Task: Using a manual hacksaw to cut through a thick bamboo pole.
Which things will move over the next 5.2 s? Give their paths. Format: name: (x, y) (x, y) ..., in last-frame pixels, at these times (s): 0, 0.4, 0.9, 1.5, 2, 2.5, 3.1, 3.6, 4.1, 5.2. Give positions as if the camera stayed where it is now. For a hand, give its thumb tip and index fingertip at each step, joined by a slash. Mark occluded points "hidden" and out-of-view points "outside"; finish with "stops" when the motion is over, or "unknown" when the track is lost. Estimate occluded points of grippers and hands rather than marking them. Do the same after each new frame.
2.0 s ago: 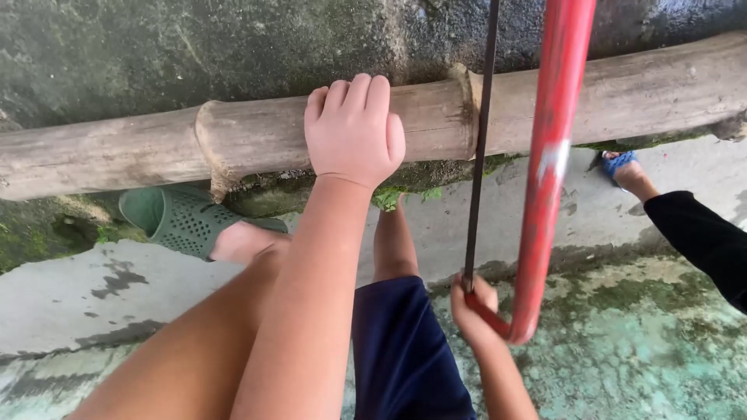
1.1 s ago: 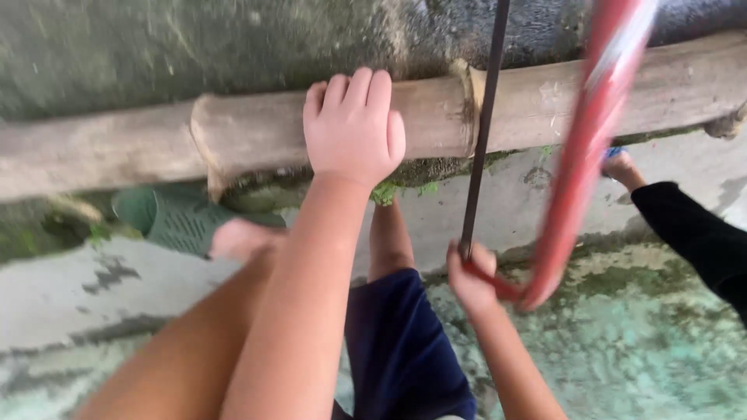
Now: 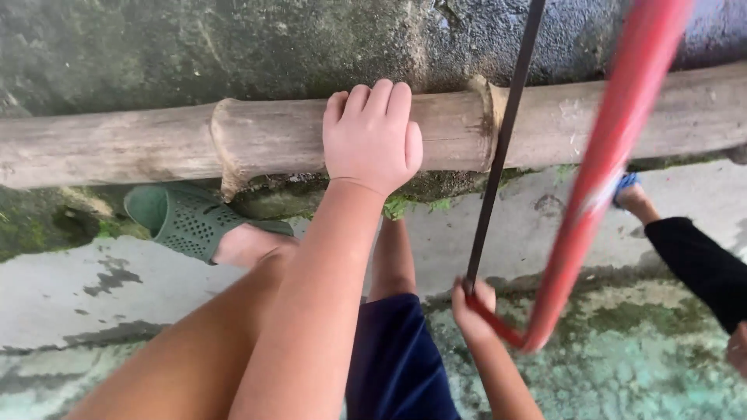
red-framed hacksaw: (598, 187) (592, 143) (544, 221) (523, 220) (554, 149) (625, 120) (607, 137) (615, 110) (639, 96) (652, 127)
right hand: (458, 282)/(463, 298) (472, 241)/(467, 254) (457, 323)/(460, 342) (464, 328)/(466, 345) (471, 276)/(466, 287) (471, 232)/(475, 253) (468, 235)/(464, 246) (472, 248)/(472, 259) (475, 240)/(483, 265) (471, 277)/(471, 291)

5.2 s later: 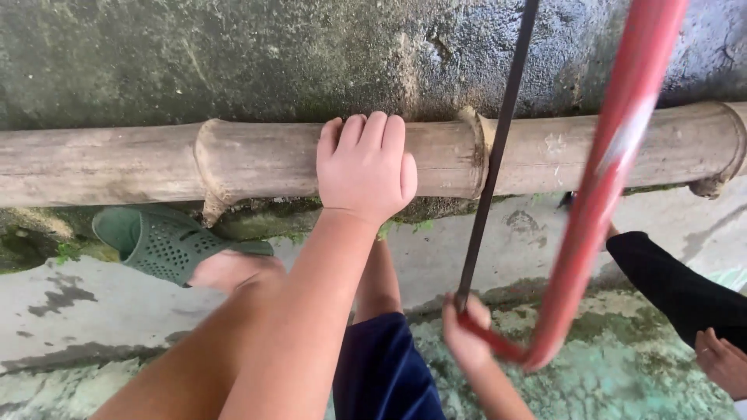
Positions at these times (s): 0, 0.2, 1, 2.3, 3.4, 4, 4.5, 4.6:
red-framed hacksaw: (613, 157) (584, 193) (608, 169) (576, 141) (381, 92) (400, 96) (407, 49) (405, 45)
thick bamboo pole: (438, 159) (437, 156) (432, 153) (437, 166) (456, 169) (467, 172) (447, 174) (449, 171)
right hand: (450, 297)/(450, 311) (441, 304)/(443, 313) (446, 305)/(448, 324) (439, 294)/(443, 311) (570, 278)/(582, 298) (597, 239)/(612, 246) (622, 211)/(648, 221) (631, 209)/(668, 211)

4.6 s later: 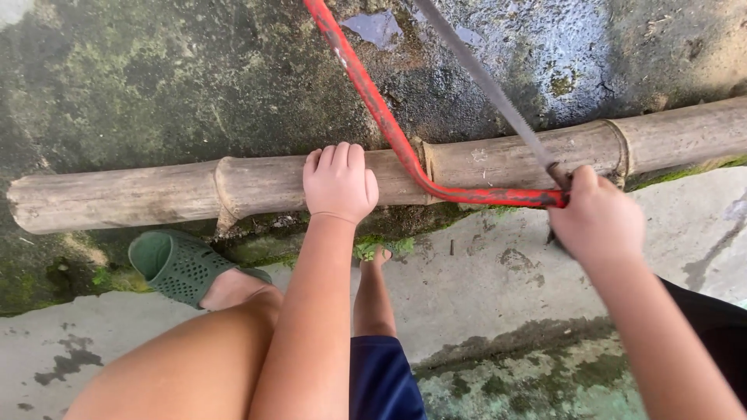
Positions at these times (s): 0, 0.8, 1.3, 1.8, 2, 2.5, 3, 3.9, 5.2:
red-framed hacksaw: (368, 93) (393, 88) (377, 70) (372, 62) (374, 65) (585, 53) (657, 72) (727, 82) (724, 81)
left hand: (359, 168)/(356, 161) (359, 169)/(356, 164) (361, 168)/(356, 161) (362, 169)/(358, 163) (362, 169)/(358, 161) (359, 169)/(359, 162) (360, 169)/(362, 158) (360, 169)/(362, 159) (357, 148)/(355, 153)
right hand: (555, 200)/(581, 198) (428, 177)/(457, 152) (436, 158)/(457, 153) (438, 158)/(458, 150) (441, 160)/(461, 151) (641, 163)/(624, 200) (667, 162)/(636, 179) (742, 101)/(722, 114) (467, 144)/(479, 150)

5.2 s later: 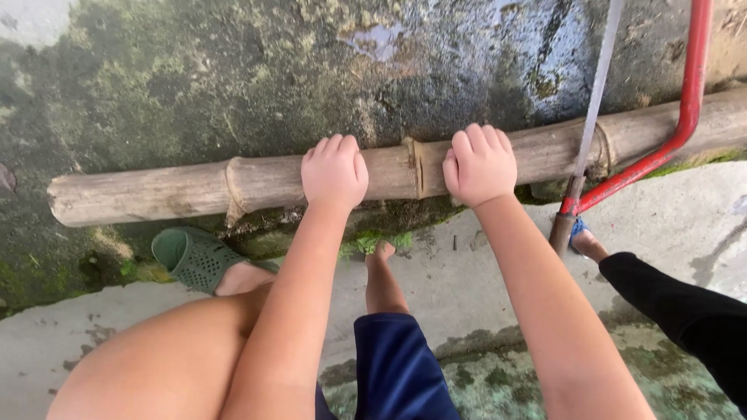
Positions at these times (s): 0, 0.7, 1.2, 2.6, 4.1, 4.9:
thick bamboo pole: (403, 171) (410, 173) (407, 168) (412, 146) stops
left hand: (354, 156)/(353, 159) (353, 186)/(351, 159) (351, 177)/(350, 152) (369, 132)/(361, 126) stops
right hand: (452, 150)/(463, 156) (449, 157)/(461, 160) (451, 148)/(460, 148) (452, 135)/(460, 120) stops

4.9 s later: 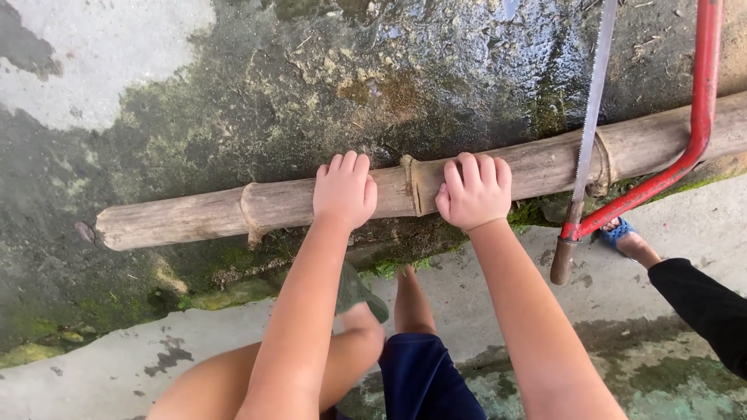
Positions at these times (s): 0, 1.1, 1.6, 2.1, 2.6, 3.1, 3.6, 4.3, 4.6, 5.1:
red-framed hacksaw: (703, 99) (703, 99) (703, 99) (657, 179) (527, 194) (414, 176) (386, 178) (437, 172) (458, 213) (464, 205)
thick bamboo pole: (409, 189) (407, 189) (424, 190) (416, 188) (408, 190) (392, 193) (413, 190) (396, 191) stops
left hand: (369, 181)/(363, 174) (359, 182)/(359, 180) (355, 185)/(359, 180) (358, 184)/(361, 176) (355, 183)/(357, 180) (354, 182)/(356, 180) (357, 183)/(357, 179) (351, 182)/(354, 181) (351, 179)/(351, 179) (352, 173)/(353, 171)
right hand: (444, 184)/(452, 166) (442, 184)/(452, 171) (512, 214)/(512, 213) (558, 214)/(559, 235) (435, 278)/(438, 294) (426, 260)/(437, 279) (417, 256)/(430, 271) (423, 255)/(425, 272) (450, 296)/(453, 311) (438, 319)/(441, 327)

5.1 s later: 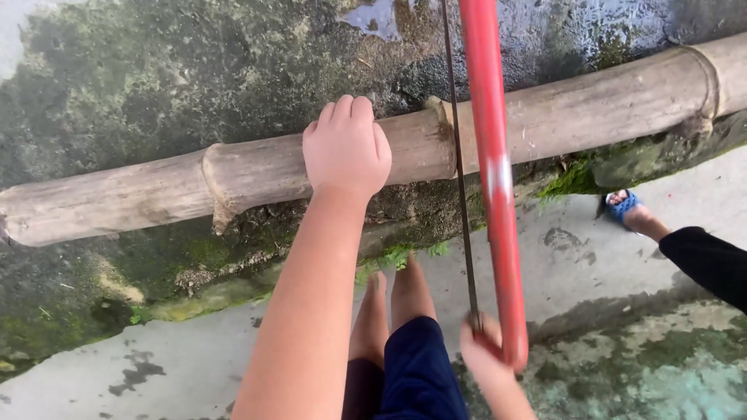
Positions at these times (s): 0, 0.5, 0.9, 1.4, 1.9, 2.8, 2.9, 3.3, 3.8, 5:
red-framed hacksaw: (495, 175) (530, 134) (514, 215) (503, 223) (537, 182) (473, 217) (489, 212) (556, 166) (532, 180) (509, 233)
left hand: (366, 129)/(366, 128) (366, 124)/(364, 116) (366, 125)/(364, 122) (360, 118)/(362, 125) (364, 118)/(365, 123) (360, 115)/(363, 120) stops
right hand: (466, 316)/(469, 325) (460, 304)/(466, 322) (461, 334)/(459, 345) (467, 329)/(466, 341) (467, 335)/(467, 343) (460, 318)/(465, 334) (467, 328)/(469, 337) (454, 282)/(471, 299) (465, 291)/(475, 309) (470, 342)/(474, 358)

